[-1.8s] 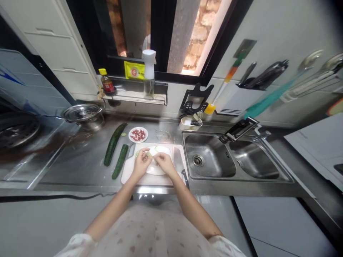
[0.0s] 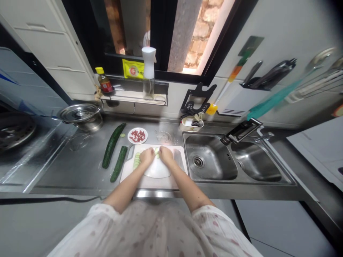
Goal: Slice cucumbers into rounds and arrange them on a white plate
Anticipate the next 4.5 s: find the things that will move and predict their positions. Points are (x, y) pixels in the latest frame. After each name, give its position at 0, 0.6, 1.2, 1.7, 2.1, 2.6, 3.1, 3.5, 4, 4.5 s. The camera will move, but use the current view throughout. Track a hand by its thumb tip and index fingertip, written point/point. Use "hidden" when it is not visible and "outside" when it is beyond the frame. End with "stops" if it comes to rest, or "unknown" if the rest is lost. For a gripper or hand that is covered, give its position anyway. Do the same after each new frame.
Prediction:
left hand: (153, 153)/(153, 153) (154, 153)/(153, 153) (155, 157)/(158, 155) (155, 157)/(157, 156) (155, 157)/(157, 156) (155, 156)/(157, 156) (156, 156)/(157, 157) (153, 157)/(157, 154) (150, 169)/(153, 167) (137, 170)/(139, 168)
right hand: (161, 151)/(160, 151) (160, 151)/(161, 150) (165, 152)/(165, 152) (164, 152)/(165, 152) (164, 152)/(166, 152) (163, 154)/(163, 153) (162, 156)/(162, 154) (162, 161)/(162, 158) (157, 170)/(156, 168) (156, 172)/(155, 171)

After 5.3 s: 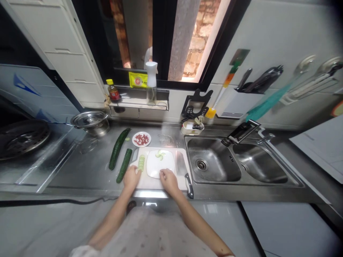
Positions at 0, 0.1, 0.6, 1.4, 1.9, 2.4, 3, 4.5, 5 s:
thin cucumber slice: (140, 168) (140, 168) (141, 168) (151, 165) (154, 161) (154, 160) (154, 160) (161, 165) (166, 166)
left hand: (139, 170)/(137, 168) (139, 170)/(137, 169) (140, 168)/(138, 169) (151, 163)/(149, 163) (151, 159)/(150, 161) (153, 158)/(154, 157) (155, 160)/(152, 153) (161, 166)/(161, 158) (164, 167)/(166, 162)
right hand: (162, 173)/(160, 172) (162, 173)/(160, 172) (162, 172)/(160, 171) (154, 160)/(151, 158) (156, 159)/(155, 160) (157, 159)/(155, 161) (156, 160)/(156, 162) (164, 165)/(163, 168) (169, 168)/(168, 170)

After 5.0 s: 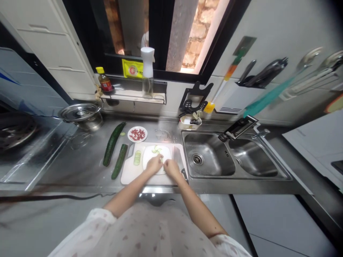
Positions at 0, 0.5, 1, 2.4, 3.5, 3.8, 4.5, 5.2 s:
thin cucumber slice: (163, 162) (162, 162) (163, 158) (165, 155) stops
left hand: (161, 163)/(163, 158) (161, 163)/(161, 161) (163, 159)/(163, 157) (164, 156)/(164, 154) (164, 156)/(164, 154) (164, 156)/(164, 154) (153, 165)/(153, 164) (134, 164)/(133, 163)

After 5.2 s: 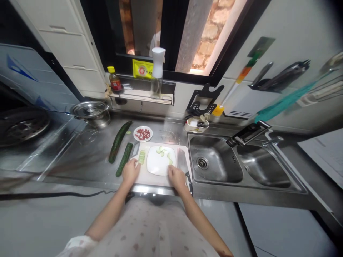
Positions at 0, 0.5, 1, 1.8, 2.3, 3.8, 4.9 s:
thin cucumber slice: (141, 161) (141, 161) (145, 160) (155, 158) (156, 159) (154, 157) (167, 158)
right hand: (170, 169)/(169, 168) (171, 169)/(169, 168) (168, 163)/(166, 162) (158, 155)/(157, 158) (160, 155)/(158, 157) (160, 158)/(159, 161) (169, 157)/(169, 158)

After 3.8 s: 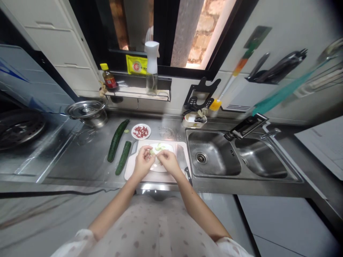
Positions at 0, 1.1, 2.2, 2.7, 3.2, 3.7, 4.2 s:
thin cucumber slice: (153, 153) (165, 154) (169, 156) stops
left hand: (154, 156)/(152, 149) (163, 156)/(163, 152) (166, 157)/(167, 155) (165, 158)/(168, 157) stops
right hand: (158, 155)/(158, 158) (168, 153)/(167, 155) (171, 153)/(171, 154) (172, 153)/(171, 154) (176, 153)/(177, 151) stops

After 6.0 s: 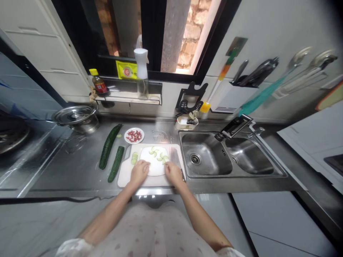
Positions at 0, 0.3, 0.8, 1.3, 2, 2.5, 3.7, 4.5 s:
thin cucumber slice: (133, 161) (133, 161) (133, 160) (135, 160) (146, 165) (147, 165) (149, 157) (153, 157)
left hand: (147, 167)/(150, 164) (134, 165)/(135, 163) (133, 162)/(130, 161) (135, 159)/(133, 159) (146, 161)/(144, 159) (147, 159)/(148, 158) (151, 159)/(146, 149) (154, 161)/(152, 153)
right hand: (166, 166)/(165, 166) (166, 167)/(164, 166) (165, 168)/(162, 168) (160, 165)/(158, 165) (149, 160)/(148, 162) (151, 161)/(150, 162) (153, 160)/(152, 162) (156, 161)/(155, 164)

